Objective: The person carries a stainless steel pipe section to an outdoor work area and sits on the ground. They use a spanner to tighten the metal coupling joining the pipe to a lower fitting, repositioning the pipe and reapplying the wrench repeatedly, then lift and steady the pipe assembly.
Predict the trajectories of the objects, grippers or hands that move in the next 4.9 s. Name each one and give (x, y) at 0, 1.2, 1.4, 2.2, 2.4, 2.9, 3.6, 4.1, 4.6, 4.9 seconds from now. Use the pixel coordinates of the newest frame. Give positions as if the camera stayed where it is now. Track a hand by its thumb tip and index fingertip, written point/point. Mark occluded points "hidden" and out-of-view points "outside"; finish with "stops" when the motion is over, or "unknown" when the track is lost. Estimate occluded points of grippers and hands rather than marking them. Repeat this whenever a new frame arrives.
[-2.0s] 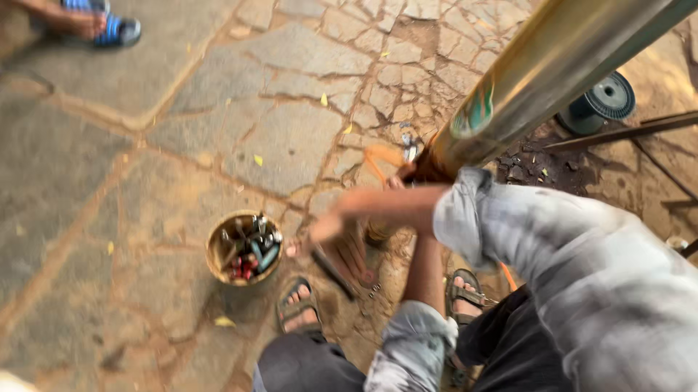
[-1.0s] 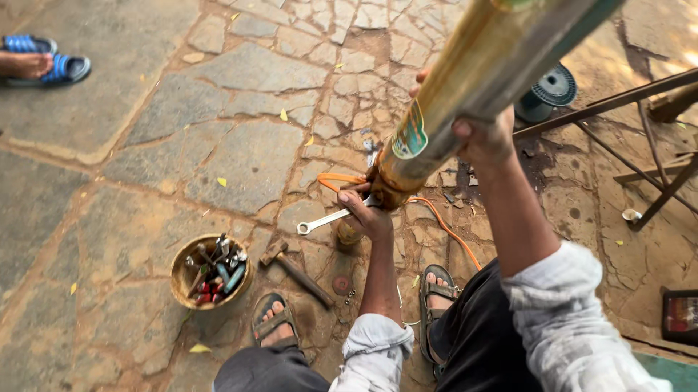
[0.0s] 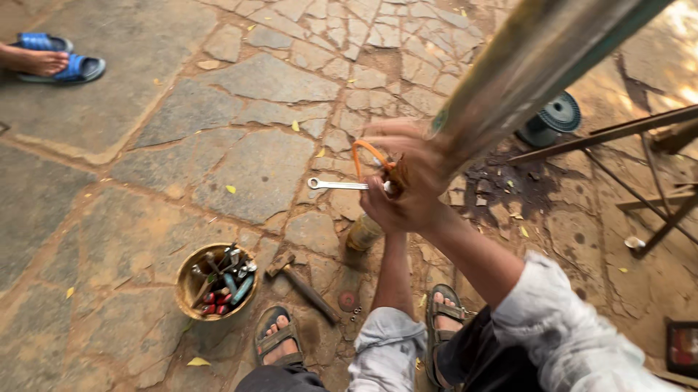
stainless steel pipe assembly with rusty coupling: (480, 114) (460, 122) (467, 108) (460, 113) stops
silver combination spanner: (349, 185) (391, 223) (398, 230) (341, 187) (358, 222) (343, 179) (340, 177) (372, 230) (344, 180) (386, 232)
left hand: (363, 168)/(384, 173) (400, 207)/(404, 203) (388, 223)/(397, 220) (315, 163)/(337, 180) (358, 196)/(369, 190) (333, 160)/(353, 173) (329, 152)/(347, 170) (366, 203)/(383, 202) (316, 161)/(344, 166) (364, 217)/(383, 216)
right hand: (356, 158)/(361, 132) (363, 272)/(364, 256) (505, 152)/(505, 137) (441, 168)/(436, 128) (438, 167)/(435, 125) stops

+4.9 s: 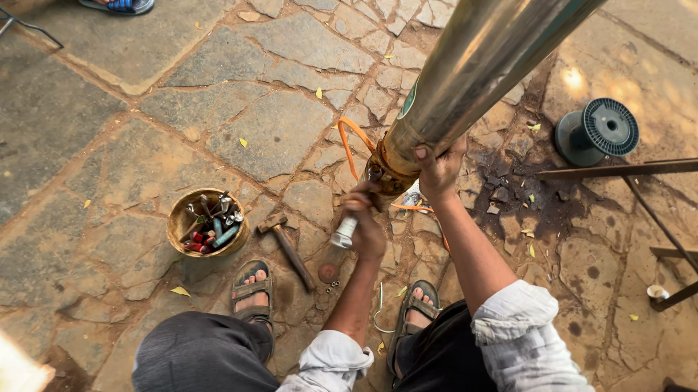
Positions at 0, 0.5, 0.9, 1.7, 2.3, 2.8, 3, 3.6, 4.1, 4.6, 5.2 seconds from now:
stainless steel pipe assembly with rusty coupling: (449, 96) (450, 95) (442, 101) (442, 101) (428, 115) (409, 75) (414, 66) (438, 89) (443, 99) (446, 94) (459, 89)
silver combination spanner: (357, 209) (328, 157) (316, 169) (313, 201) (328, 207) (334, 168) (326, 162) (334, 160) (338, 163) (342, 166) (348, 170)
left hand: (335, 189)/(359, 193) (313, 138)/(339, 149) (306, 154)/(332, 163) (309, 189)/(328, 188) (331, 172)/(347, 174) (386, 150)/(377, 143) (384, 152)/(373, 147) (375, 159)/(366, 156) (376, 162)/(370, 157) (378, 159)/(372, 161) (377, 163)/(374, 162)
right hand: (422, 153)/(440, 108) (419, 153)/(437, 111) (416, 235)/(441, 215) outside (452, 147)/(457, 138) (424, 140)/(443, 112) (419, 138)/(439, 110) (439, 140)/(449, 114) (445, 143)/(459, 111) (424, 155)/(439, 107) (436, 145)/(449, 112)

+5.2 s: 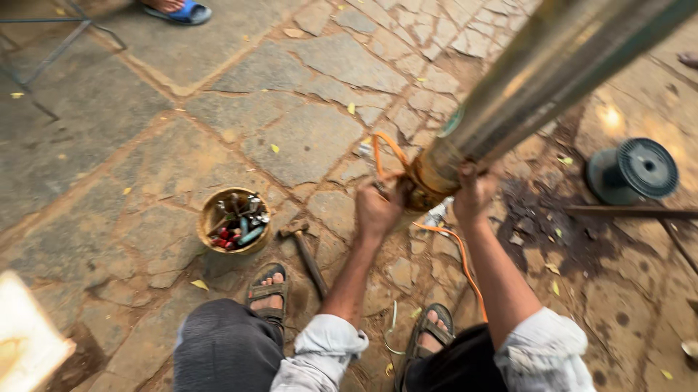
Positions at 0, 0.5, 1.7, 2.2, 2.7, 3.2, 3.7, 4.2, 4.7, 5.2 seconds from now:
silver combination spanner: (377, 183) (389, 178) (397, 168) (398, 170) (384, 172) (386, 168) (400, 174) (404, 174) (398, 182) (397, 182)
left hand: (406, 180)/(403, 178) (411, 183)/(406, 181) (409, 181)/(408, 183) (412, 177)/(406, 180) (408, 180)/(403, 182) (409, 179)/(404, 176) (416, 178)/(405, 174) (416, 179)/(402, 193) (410, 177)/(404, 190) (411, 176)/(406, 179)
right hand: (468, 166)/(482, 137) (475, 165)/(496, 131) (468, 162)/(485, 132) (466, 162)/(485, 132) (465, 164)/(488, 127) (467, 161)/(483, 134) (467, 162)/(476, 134) (468, 164)/(478, 130) (467, 163)/(480, 135) (472, 163)/(485, 130)

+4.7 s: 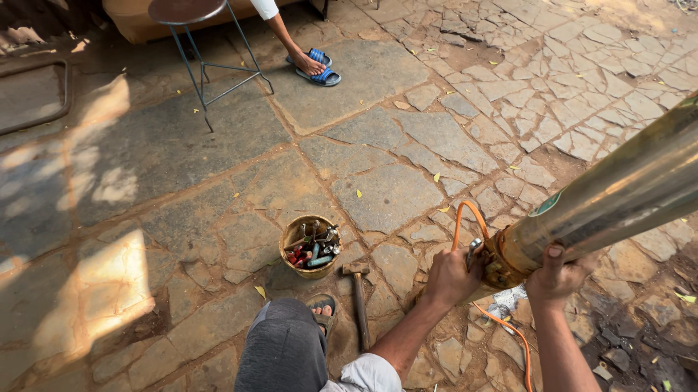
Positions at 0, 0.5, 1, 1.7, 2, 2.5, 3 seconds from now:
stainless steel pipe assembly with rusty coupling: (589, 207) (591, 209) (590, 206) (574, 218) (554, 240) (566, 253) (563, 258)
silver combination spanner: (472, 254) (469, 251) (466, 251) (405, 298) (386, 352) (349, 334) hidden
left hand: (486, 252)/(477, 264) (488, 251)/(481, 253) (487, 252)/(480, 256) (414, 269)/(409, 279) (401, 332)/(392, 345) (352, 318)/(342, 326) (372, 294)/(358, 299)
right hand: (553, 253)/(572, 231) (559, 254)/(579, 227) (555, 250)/(567, 230) (549, 248)/(580, 225) (560, 251)/(594, 234) (586, 263)/(623, 251) (589, 265)/(605, 249)

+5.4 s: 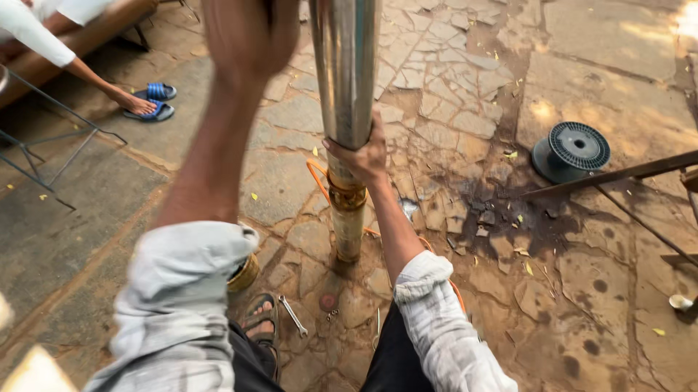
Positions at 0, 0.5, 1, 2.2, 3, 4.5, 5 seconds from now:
stainless steel pipe assembly with rusty coupling: (349, 103) (348, 103) (350, 94) (359, 112) (370, 88) (360, 81) (360, 97)
hammer with wooden handle: hidden hidden outside (210, 43) (278, 60) outside outside
right hand: (321, 139)/(354, 101) (318, 135)/(354, 97) (322, 135)/(355, 97) (327, 134)/(367, 103) (335, 128)/(377, 105) (327, 128)/(355, 88) (327, 124)/(366, 83)

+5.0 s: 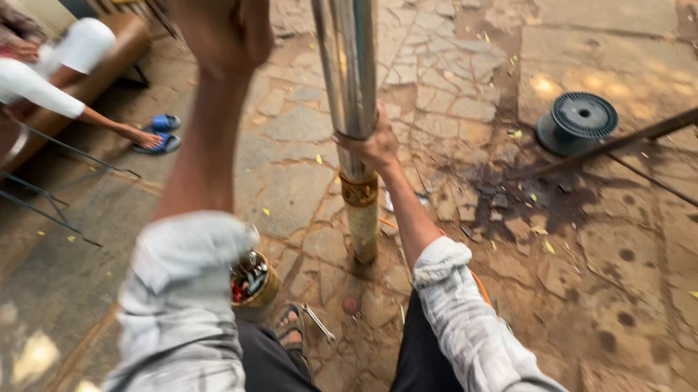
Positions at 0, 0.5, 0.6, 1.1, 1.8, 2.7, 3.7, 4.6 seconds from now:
stainless steel pipe assembly with rusty coupling: (353, 103) (362, 104) (364, 107) (362, 124) (377, 126) (371, 129) (366, 125) (355, 116)
hammer with wooden handle: outside (245, 30) (263, 67) (329, 261) (331, 251) (328, 248) (332, 313) (332, 313)
right hand: (325, 134)/(358, 89) (330, 133)/(360, 95) (333, 132)/(363, 95) (337, 146)/(371, 124) (349, 156)/(377, 120) (348, 154)/(375, 115) (352, 172)/(375, 125) (365, 157)/(354, 144)

